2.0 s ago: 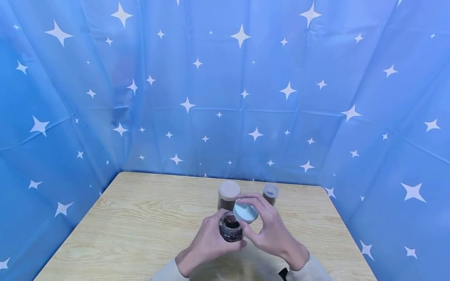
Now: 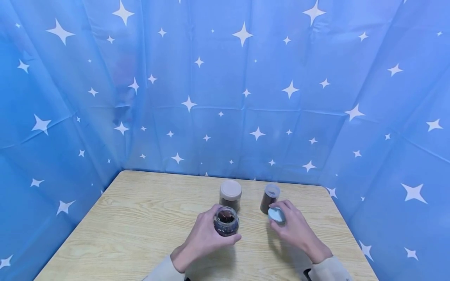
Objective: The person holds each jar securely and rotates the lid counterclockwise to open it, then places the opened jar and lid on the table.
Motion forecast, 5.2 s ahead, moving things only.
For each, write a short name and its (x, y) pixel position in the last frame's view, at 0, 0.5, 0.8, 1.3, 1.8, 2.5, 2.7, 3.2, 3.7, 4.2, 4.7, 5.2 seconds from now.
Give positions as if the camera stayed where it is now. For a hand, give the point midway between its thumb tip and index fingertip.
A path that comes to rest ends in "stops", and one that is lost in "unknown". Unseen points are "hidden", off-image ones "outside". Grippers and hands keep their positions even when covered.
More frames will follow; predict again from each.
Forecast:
small glass jar with dark contents: (226, 222) (222, 220) (220, 218) (215, 215) (210, 212) (202, 205) (200, 203) (195, 198) (191, 197) stops
light blue round lid: (276, 215) (284, 213) (286, 209) (284, 204) (285, 204) stops
left hand: (242, 226) (238, 223) (235, 221) (230, 217) (225, 214) (215, 206) (212, 203) (206, 200) (200, 198) (199, 197) (199, 196) (197, 191)
right hand: (276, 214) (285, 212) (288, 207) (288, 202) (288, 204) (290, 204) (291, 205) (293, 209) (291, 213) (286, 213) (281, 214) (277, 216)

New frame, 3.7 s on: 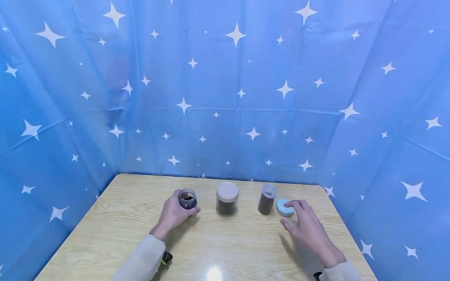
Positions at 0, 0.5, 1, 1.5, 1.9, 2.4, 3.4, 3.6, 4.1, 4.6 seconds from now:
left hand: (197, 201) (195, 200) (195, 198) (194, 193) (195, 190) (201, 188) (223, 195) (224, 195) (228, 196) (232, 197)
right hand: (288, 214) (282, 213) (278, 215) (274, 217) (271, 217) (267, 216) (257, 211) (255, 209) (250, 205) (246, 202)

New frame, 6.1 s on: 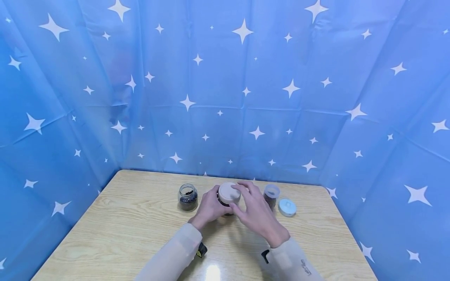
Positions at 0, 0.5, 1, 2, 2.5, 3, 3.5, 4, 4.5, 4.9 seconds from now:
wide jar with beige lid: (228, 197) (228, 197) (229, 198) (232, 200) (232, 202) (234, 204) (233, 205) (236, 207) (234, 207) (232, 204)
left hand: (236, 200) (236, 201) (240, 199) (244, 202) (244, 205) (247, 208) (247, 208) (250, 210) (246, 209) (244, 207)
right hand: (237, 196) (234, 195) (232, 194) (233, 194) (231, 196) (232, 200) (231, 202) (233, 205) (230, 201) (232, 197)

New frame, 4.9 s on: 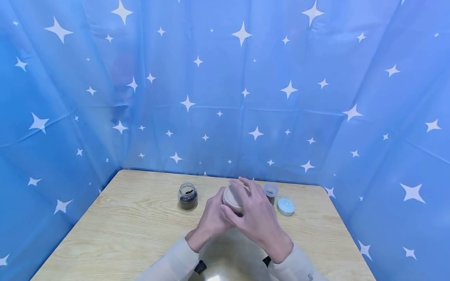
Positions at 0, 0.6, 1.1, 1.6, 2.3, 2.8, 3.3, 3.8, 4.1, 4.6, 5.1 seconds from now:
wide jar with beige lid: (231, 201) (234, 202) (234, 204) (236, 207) (237, 211) (236, 210) (230, 205) (230, 205) (231, 206) (234, 211) (235, 212)
right hand: (231, 195) (232, 197) (232, 199) (233, 204) (236, 209) (231, 205) (230, 200) (230, 201) (231, 201) (233, 207) (234, 211)

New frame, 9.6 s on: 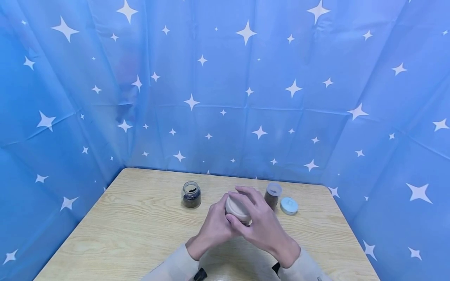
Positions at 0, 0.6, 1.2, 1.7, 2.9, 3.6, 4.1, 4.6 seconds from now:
right hand: (234, 205) (236, 209) (240, 213) (238, 206) (237, 204) (238, 208) (237, 210) (238, 204)

